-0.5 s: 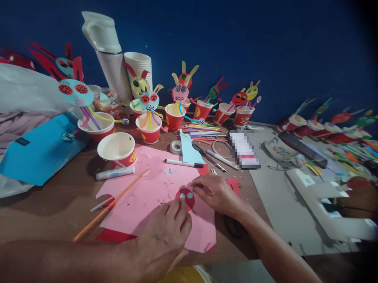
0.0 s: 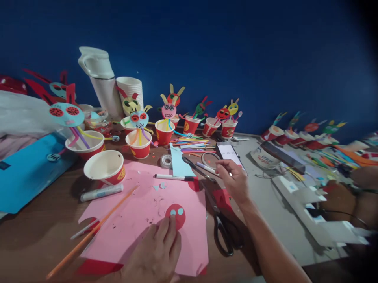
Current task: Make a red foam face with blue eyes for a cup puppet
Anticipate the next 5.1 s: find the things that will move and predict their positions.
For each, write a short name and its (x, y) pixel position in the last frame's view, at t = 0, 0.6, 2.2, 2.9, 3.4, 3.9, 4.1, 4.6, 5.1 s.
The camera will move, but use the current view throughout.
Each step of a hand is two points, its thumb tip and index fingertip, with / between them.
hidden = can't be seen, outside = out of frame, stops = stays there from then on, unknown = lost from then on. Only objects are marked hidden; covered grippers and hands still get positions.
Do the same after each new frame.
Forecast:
white marker with black cap: (175, 178) (175, 178) (175, 178) (175, 178) (180, 171) (177, 189) (182, 191) (202, 191) (204, 189)
white pen with purple cap: (211, 170) (208, 169) (203, 165) (218, 174) stops
left hand: (174, 249)/(177, 232) (173, 243)/(178, 231) (171, 241)/(178, 231) (181, 253)/(179, 234) (178, 251)/(178, 233) (167, 206)/(163, 195) (173, 203)/(172, 191) (194, 202)/(193, 202) (197, 202)/(194, 211)
right hand: (218, 165)/(215, 164) (210, 170)/(207, 169) (204, 172)/(203, 173) (195, 175)/(194, 175) (196, 178)/(194, 175) (200, 180)/(198, 179) (201, 181)/(198, 181) (202, 192)/(192, 192) (194, 194)/(193, 192)

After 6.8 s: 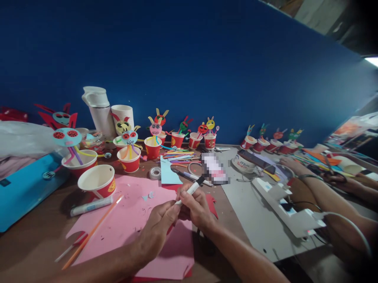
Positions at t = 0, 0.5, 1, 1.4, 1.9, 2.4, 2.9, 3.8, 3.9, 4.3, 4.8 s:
white marker with black cap: (191, 189) (184, 174) (168, 159) (170, 157) (166, 161) (167, 164) (159, 166) (157, 173) (157, 173) hidden hidden
left hand: (181, 203)/(184, 220) (176, 183)/(178, 199) (158, 172)/(167, 174) (160, 171)/(161, 181) (157, 170)/(157, 180) (153, 163)/(161, 179) (153, 160)/(153, 167) (158, 169)/(158, 183) (159, 170)/(158, 183) (158, 169)/(153, 181) (158, 169)/(156, 181)
right hand: (182, 192)/(182, 201) (174, 178)/(173, 184) (162, 160)/(158, 173) (163, 158)/(161, 171) (162, 156)/(161, 170) (163, 156)/(165, 175) (154, 171)/(154, 179) (155, 178)/(157, 175) (156, 177)/(156, 173) (155, 174)/(153, 172) (157, 174)/(155, 172)

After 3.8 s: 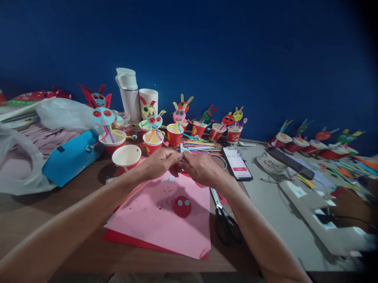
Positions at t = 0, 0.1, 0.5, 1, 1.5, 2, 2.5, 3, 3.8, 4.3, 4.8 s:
white marker with black cap: (181, 158) (181, 158) hidden hidden hidden hidden hidden hidden (183, 161) (177, 156) (154, 176)
left hand: (184, 154)/(181, 167) (184, 155)/(182, 168) (183, 154)/(177, 165) (183, 154)/(180, 165) (184, 156)/(177, 168) (183, 163)/(177, 173) (185, 158)/(177, 169) (183, 161)/(178, 172) (181, 164)/(179, 173) (165, 160)/(167, 165) (143, 182)/(146, 179)
right hand: (179, 162)/(179, 160) (180, 162)/(179, 158) (179, 159)/(176, 156) (181, 159)/(178, 157) (180, 162)/(180, 162) (182, 168)/(182, 166) (180, 162)/(183, 164) (179, 166)/(182, 167) (177, 170)/(179, 158) (188, 167)/(186, 149) (211, 166)/(209, 165)

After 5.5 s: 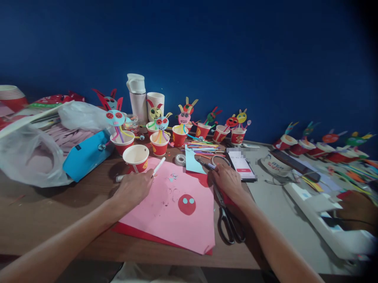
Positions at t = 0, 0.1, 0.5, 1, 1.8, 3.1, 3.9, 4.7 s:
clear pen with black grip: (206, 166) (206, 166) (208, 164) (195, 184) (235, 163) (219, 196) stops
clear and black pen cap: (199, 160) (199, 160) (200, 157) (182, 184) (180, 220) (197, 228) stops
left hand: (152, 178)/(150, 174) (152, 177)/(149, 174) (160, 184)/(160, 176) (182, 184)/(180, 188) (174, 218)/(168, 229) (188, 233)/(189, 226) (188, 231)/(190, 224) (189, 232)/(188, 227)
right hand: (216, 170)/(216, 170) (218, 170)/(217, 171) (217, 171)/(215, 173) (204, 184)/(201, 182) (233, 160)/(229, 163) (199, 200)/(201, 201) stops

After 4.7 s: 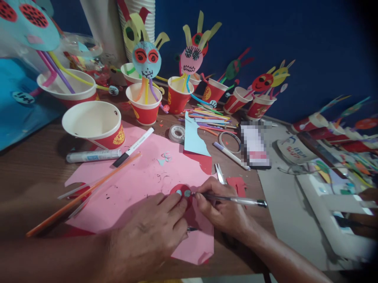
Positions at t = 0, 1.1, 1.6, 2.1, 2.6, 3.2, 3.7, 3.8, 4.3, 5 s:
clear pen with black grip: (230, 200) (229, 200) (229, 201) (228, 200) (238, 190) (222, 209) (216, 220) (216, 220) (236, 206) (218, 198)
right hand: (197, 196)/(198, 196) (197, 196)/(198, 197) (196, 197)/(197, 198) (196, 195)/(196, 197) (203, 187)/(205, 188) (207, 193)/(197, 194) (200, 202)/(192, 205) (200, 203)/(191, 204) (206, 200)/(190, 188) (192, 196)/(190, 199)

